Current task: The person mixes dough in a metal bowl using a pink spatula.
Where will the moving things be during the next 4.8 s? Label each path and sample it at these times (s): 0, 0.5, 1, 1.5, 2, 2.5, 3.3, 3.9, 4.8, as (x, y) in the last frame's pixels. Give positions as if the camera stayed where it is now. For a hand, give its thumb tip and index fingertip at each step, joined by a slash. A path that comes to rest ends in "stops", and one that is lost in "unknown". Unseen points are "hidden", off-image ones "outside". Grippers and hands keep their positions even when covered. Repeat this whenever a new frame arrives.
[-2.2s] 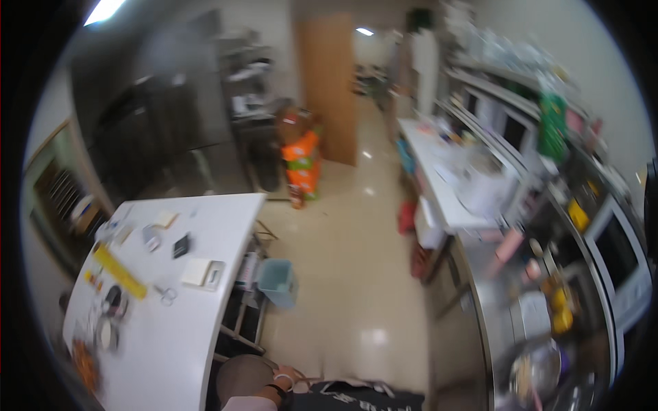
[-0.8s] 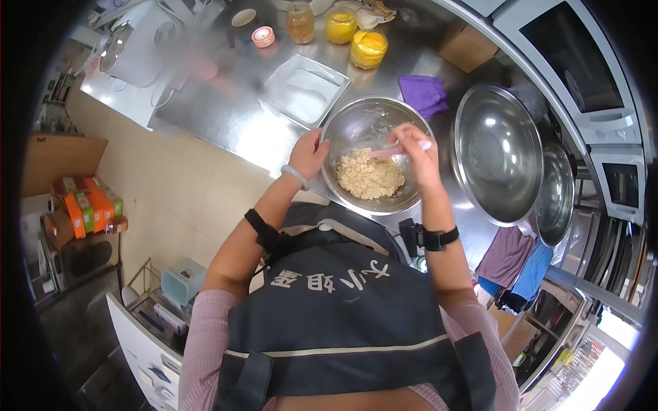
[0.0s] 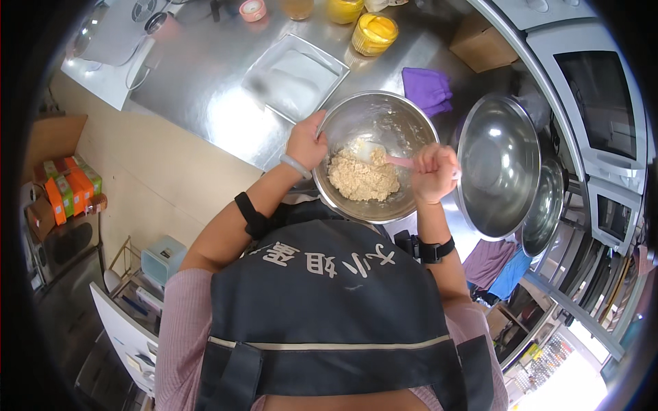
pink spatula: (403, 162) (378, 162) (425, 153) (395, 131) (420, 132) (406, 129) (414, 137) (412, 137) (432, 144)
right hand: (442, 149)/(437, 164) (393, 153)/(393, 169) (506, 128)/(485, 137) (436, 80)/(420, 97) (485, 96)/(464, 110) (448, 85)/(435, 98) (457, 99)/(446, 111) (455, 99)/(443, 113) (488, 114)/(475, 128)

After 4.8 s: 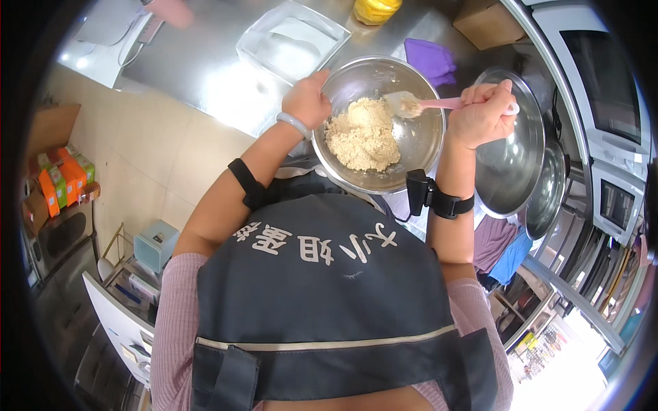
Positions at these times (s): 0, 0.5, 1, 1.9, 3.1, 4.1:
pink spatula: (444, 103) (445, 110) (431, 110) (424, 104) (443, 108) (445, 117)
right hand: (501, 80)/(487, 92) (499, 86)/(484, 102) (470, 72)/(460, 82) (455, 57)/(447, 70) (504, 75)/(491, 94) (516, 86)/(497, 102)

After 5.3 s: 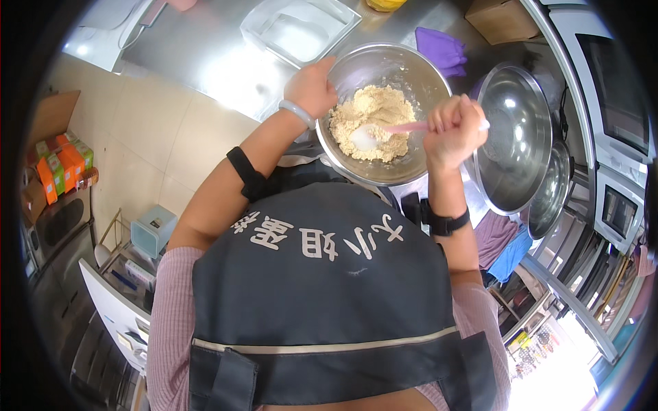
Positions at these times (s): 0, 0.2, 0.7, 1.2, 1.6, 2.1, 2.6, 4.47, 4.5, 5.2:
steel mixing bowl: (383, 114) (383, 112) (382, 112) (387, 112) (394, 113) (394, 113) (398, 120) (398, 119) (395, 119) (391, 107)
pink spatula: (411, 127) (407, 103) (442, 85) (396, 80) (446, 99) (453, 132) (399, 156) (419, 142) (426, 143) (418, 131)
pale yellow dough: (372, 122) (372, 120) (369, 123) (371, 122) (392, 122) (400, 117) (397, 114) (397, 115) (395, 114) (383, 104)
left hand: (329, 82)/(333, 58) (326, 80)/(330, 55) (325, 81)/(331, 58) (327, 82)/(331, 61) (312, 123)/(303, 101) (338, 122)/(325, 113) (336, 111)/(338, 106) (335, 110)/(332, 107) (336, 112)/(331, 111) (323, 91)/(324, 70)
right hand: (465, 95)/(460, 117) (447, 63)/(443, 77) (507, 52)/(498, 72) (434, 38)/(427, 48) (513, 85)/(497, 106) (519, 140)/(498, 155) (412, 173)/(426, 185) (449, 148)/(447, 165) (459, 149)/(455, 167) (448, 133)/(448, 150)

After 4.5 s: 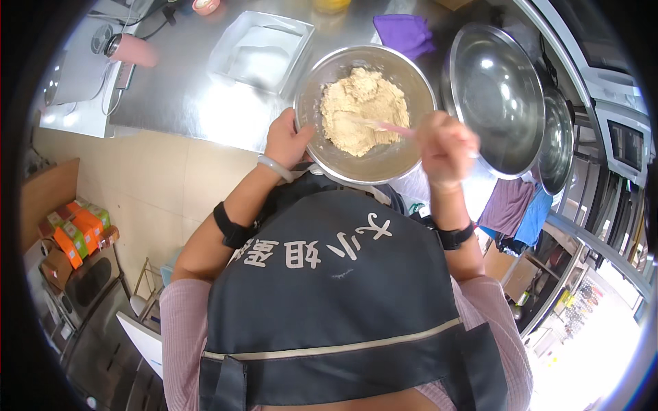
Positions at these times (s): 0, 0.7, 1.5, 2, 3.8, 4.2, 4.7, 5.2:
steel mixing bowl: (366, 115) (357, 106) (359, 108) (359, 109) (353, 104) (372, 110) (367, 111) hidden
pink spatula: (401, 130) (394, 119) (447, 109) (417, 100) (382, 137) (410, 143) (391, 137) (387, 127)
pale yellow dough: (363, 111) (353, 104) (356, 106) (354, 107) (345, 105) (356, 108) (351, 108) (348, 110)
left hand: (315, 123)/(311, 122) (297, 107)/(292, 86) (298, 109)/(294, 91) (298, 110)/(294, 87) (307, 114)/(299, 97) (307, 109)/(298, 88) (304, 108)/(293, 88) unknown
right hand: (435, 127)/(438, 145) (424, 113)/(430, 129) (499, 116)/(488, 128) (459, 89)/(455, 102) (421, 124)/(416, 139) (446, 135)/(448, 155) (414, 119)/(419, 136) (417, 109)/(420, 129)

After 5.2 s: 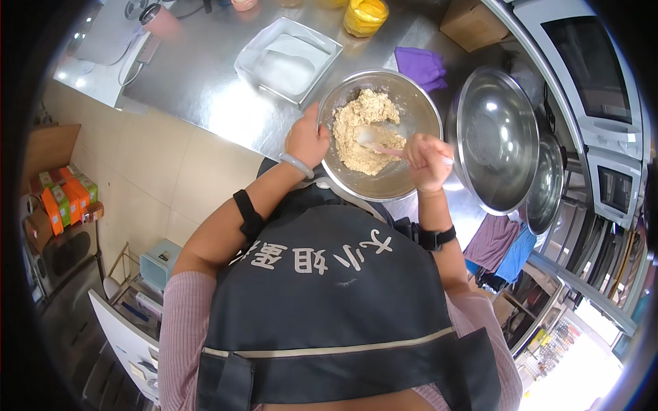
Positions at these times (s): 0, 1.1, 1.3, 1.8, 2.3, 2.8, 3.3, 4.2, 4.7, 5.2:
steel mixing bowl: hidden (380, 134) (378, 136) (379, 134) (362, 111) hidden hidden (361, 132) (369, 135) (368, 137)
pink spatula: (397, 153) (387, 157) (394, 149) (397, 147) hidden hidden hidden (360, 135) (391, 132) (427, 148)
pale yellow dough: (365, 132) (362, 133) (362, 134) (360, 136) (354, 134) hidden hidden (346, 134) (357, 139) (356, 136)
right hand: (426, 140)/(426, 159) (414, 139)/(418, 158) (427, 131)/(430, 151) (433, 137)/(434, 155) (391, 115)/(394, 134) (334, 100)/(339, 120) (354, 102)/(353, 121) (398, 96)/(393, 125) (444, 97)/(436, 121) (474, 136)/(457, 148)

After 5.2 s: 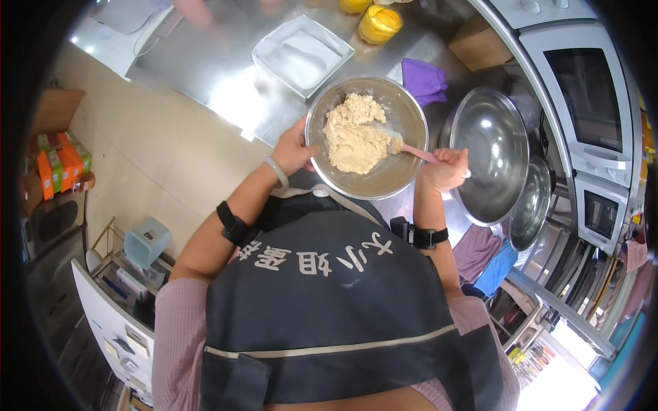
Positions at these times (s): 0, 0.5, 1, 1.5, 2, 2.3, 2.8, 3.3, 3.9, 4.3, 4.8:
pink spatula: (422, 155) (379, 154) (374, 166) (374, 181) (382, 168) (394, 151) (388, 160) (401, 148) (378, 145) (426, 122) (375, 138)
pale yellow dough: (356, 136) (351, 136) (343, 139) (344, 142) (350, 143) (348, 144) (350, 143) (347, 145) (352, 145) (356, 144) (350, 153)
right hand: (467, 150)/(450, 159) (399, 152)/(405, 166) (400, 158)/(408, 175) (391, 159)/(403, 176) (408, 148)/(415, 166) (434, 140)/(434, 159) (421, 140)/(424, 158) (440, 126)/(443, 148) (403, 133)/(405, 152) (472, 116)/(465, 130) (395, 147)/(401, 152)

